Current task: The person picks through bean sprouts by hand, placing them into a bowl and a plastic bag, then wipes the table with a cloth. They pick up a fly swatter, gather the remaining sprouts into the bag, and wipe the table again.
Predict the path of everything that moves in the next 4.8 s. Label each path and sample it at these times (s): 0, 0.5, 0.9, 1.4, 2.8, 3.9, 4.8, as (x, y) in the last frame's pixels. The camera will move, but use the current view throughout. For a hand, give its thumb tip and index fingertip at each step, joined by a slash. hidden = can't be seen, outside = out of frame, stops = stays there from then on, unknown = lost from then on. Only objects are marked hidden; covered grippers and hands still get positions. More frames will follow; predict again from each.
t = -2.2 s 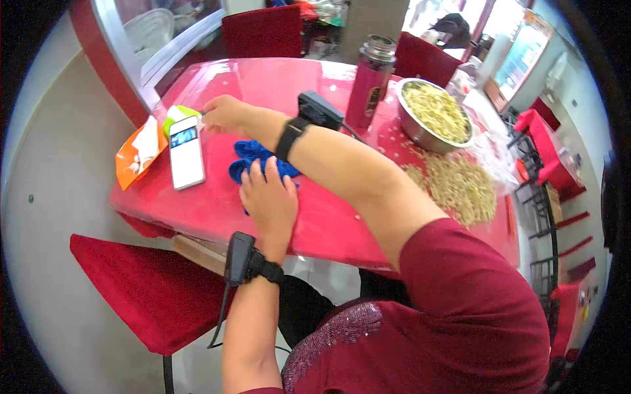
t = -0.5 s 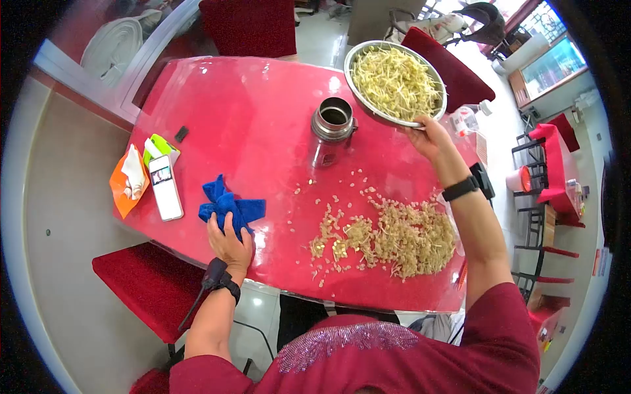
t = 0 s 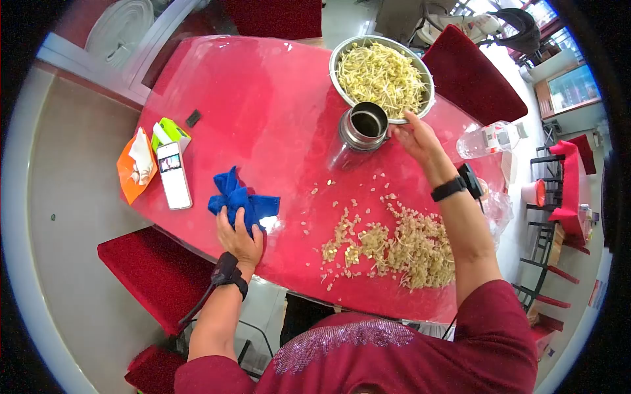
maroon thermos: (357, 136) (360, 133) (282, 82) (274, 100) stops
fly swatter with a red handle: hidden hidden hidden (495, 224) (512, 228) (547, 188) hidden
left hand: (252, 226)/(239, 209) (252, 225)/(238, 208) (252, 226)/(239, 208) (254, 225)/(243, 208) (471, 305)/(479, 293) (507, 252)/(517, 240) (492, 248)/(495, 237)
right hand: (404, 115)/(397, 112) (336, 159)/(372, 120) (263, 108)/(300, 65) (285, 158)/(317, 113) (495, 282)/(500, 275) (548, 225)/(549, 218) (474, 146)/(470, 143)

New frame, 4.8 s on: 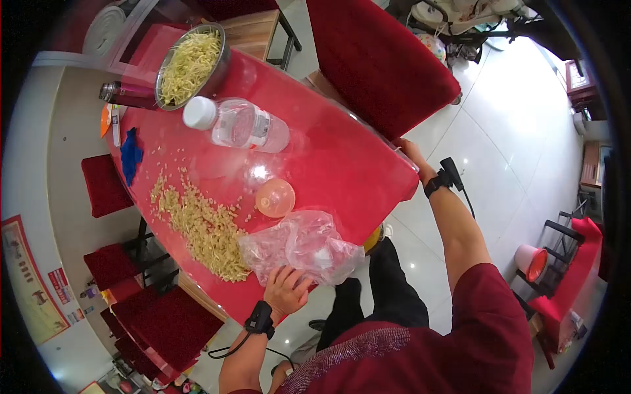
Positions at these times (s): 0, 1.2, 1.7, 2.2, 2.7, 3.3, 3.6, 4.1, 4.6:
clear plastic bag: (301, 248) (284, 251) (357, 210) (333, 215) (351, 220) (372, 218) (374, 211) (346, 223) (342, 217)
small translucent pink cup: (275, 198) (275, 198) (282, 194) (140, 209) (131, 144) (146, 135) stops
pile of bean sprout scraps: (204, 229) (204, 229) (204, 229) (204, 229) (204, 229) (204, 229) (203, 232) (203, 232) (204, 257)
left hand: (304, 289)/(309, 280) (292, 311)/(291, 304) (280, 217)/(269, 184) (142, 215)/(125, 209) (132, 151)/(117, 143) (149, 216)/(138, 208) (170, 210)/(154, 197) (162, 173)/(158, 159) (193, 244)/(192, 218)
right hand: (393, 150)/(390, 144) (312, 278)/(304, 257) (385, 220)/(378, 197) (316, 235)/(312, 213) (340, 229)/(335, 222) (360, 228)/(364, 215) (364, 225)/(364, 210) (331, 229)/(327, 221) (327, 228)/(320, 216)

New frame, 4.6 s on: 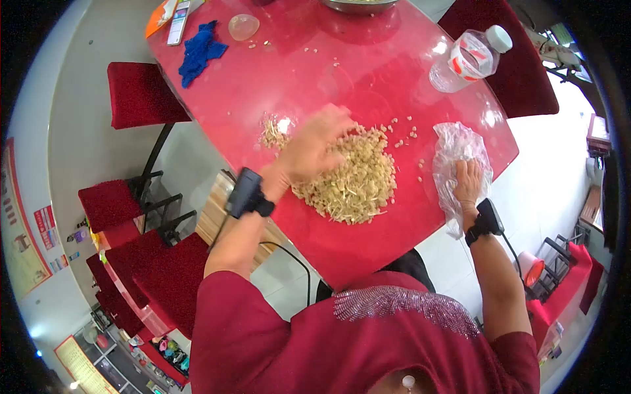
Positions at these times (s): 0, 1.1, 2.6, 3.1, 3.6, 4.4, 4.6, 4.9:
clear plastic bag: (460, 169) (467, 193) (439, 177) (458, 179) (452, 157) (463, 156) stops
pile of bean sprout scraps: (347, 177) (365, 215) (365, 215) (365, 215) (365, 215) (348, 167) (342, 166) (351, 175)
left hand: (344, 156)/(350, 122) (485, 265)/(502, 220) (441, 173)/(430, 166) (483, 206)/(487, 190) (443, 206)/(452, 183) (345, 178)/(339, 163) (333, 172)/(333, 163) (336, 178)/(341, 171)
right hand: (455, 175)/(456, 162) (464, 202)/(448, 169) (504, 230)/(517, 208) (474, 204)/(477, 178) (490, 173)/(495, 156) (352, 178)/(351, 162) (343, 174)/(338, 164) (345, 178)/(336, 170)

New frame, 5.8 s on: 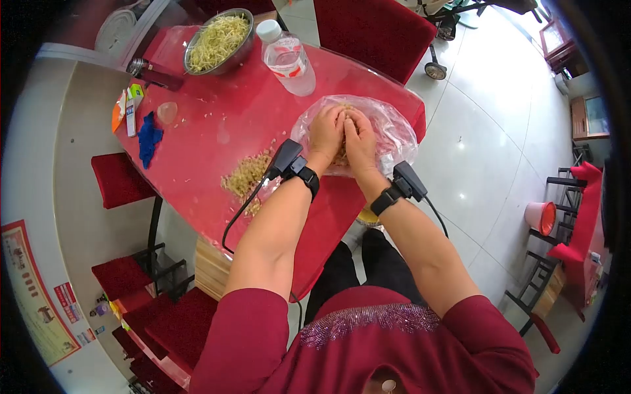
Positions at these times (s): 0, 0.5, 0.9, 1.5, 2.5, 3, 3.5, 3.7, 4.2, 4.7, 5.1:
left hand: (343, 113)/(342, 108) (274, 127)/(285, 128) (214, 178)/(220, 175) (254, 230)/(252, 215) (256, 177)/(263, 166) (303, 120)/(310, 114) (282, 228)/(260, 216) (263, 207)/(235, 192) (252, 205)/(250, 193) (291, 283)/(301, 282) (333, 244)/(342, 235)
right hand: (348, 119)/(347, 111) (375, 105)/(368, 105) (284, 187)/(283, 182) (257, 220)/(253, 208) (275, 178)/(266, 167) (337, 126)/(333, 113) (296, 196)/(291, 196) (289, 192)/(286, 189) (258, 179)/(255, 174) (240, 232)/(235, 230) (326, 269)/(325, 263)

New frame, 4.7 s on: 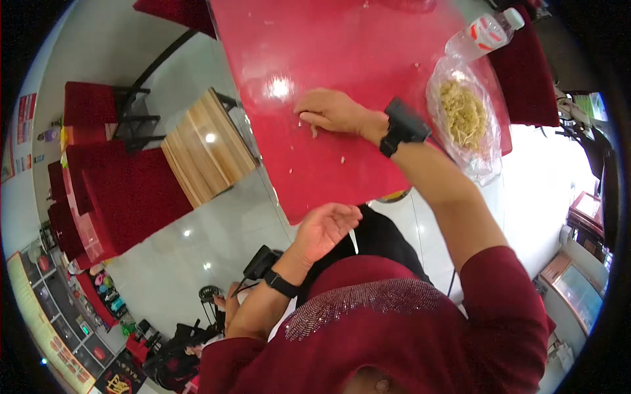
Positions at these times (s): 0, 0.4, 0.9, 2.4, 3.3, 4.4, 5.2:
blue cloth: outside outside outside outside (343, 150) (446, 219) (503, 300)
left hand: (330, 204)/(347, 210) (379, 192)/(394, 189) (453, 173)/(465, 173) outside (351, 174)/(342, 152) (459, 231)/(459, 222) (467, 253)/(483, 220)
right hand: (308, 110)/(303, 104) (371, 213)/(374, 206) (505, 193)/(501, 194) (423, 187)/(419, 185) (479, 261)/(477, 254) (464, 222)/(452, 219) (514, 312)/(519, 286)

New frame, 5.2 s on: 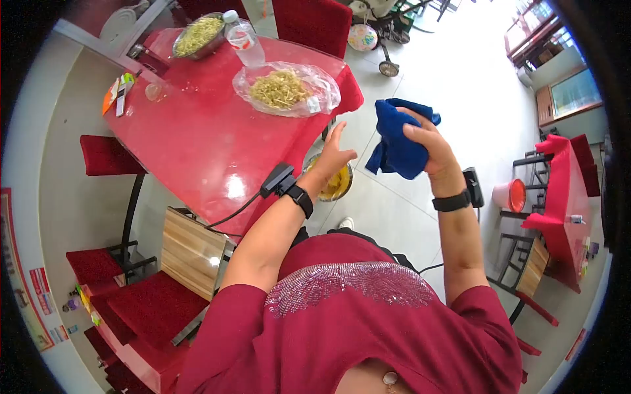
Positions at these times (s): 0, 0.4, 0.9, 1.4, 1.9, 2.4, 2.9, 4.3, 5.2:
blue cloth: (401, 138) (353, 133) (337, 140) (209, 175) (210, 197) (181, 175) (146, 133) (215, 102) (244, 95)
clear plastic bag: (286, 90) (286, 90) (286, 90) (286, 90) (286, 90) (286, 90) (286, 90) (264, 78) (308, 95)
pile of bean sprout scraps: (279, 89) (279, 89) (279, 89) (279, 89) (279, 89) (279, 89) (279, 89) (260, 80) (292, 92)
left hand: (356, 153)/(345, 123) (348, 104)/(363, 107) (301, 123)/(303, 129) (127, 132)/(145, 135) (218, 193)/(198, 193) (187, 158)/(167, 168) (149, 121)/(138, 120) (230, 116)/(227, 98) (263, 110)/(255, 85)
right hand: (405, 126)/(390, 111) (425, 102)/(425, 96) (359, 135)/(357, 137) (258, 143)/(259, 151) (287, 170)/(286, 165) (359, 170)/(360, 166) (291, 177)/(293, 173) (295, 59)/(297, 55) (347, 73)/(350, 82)

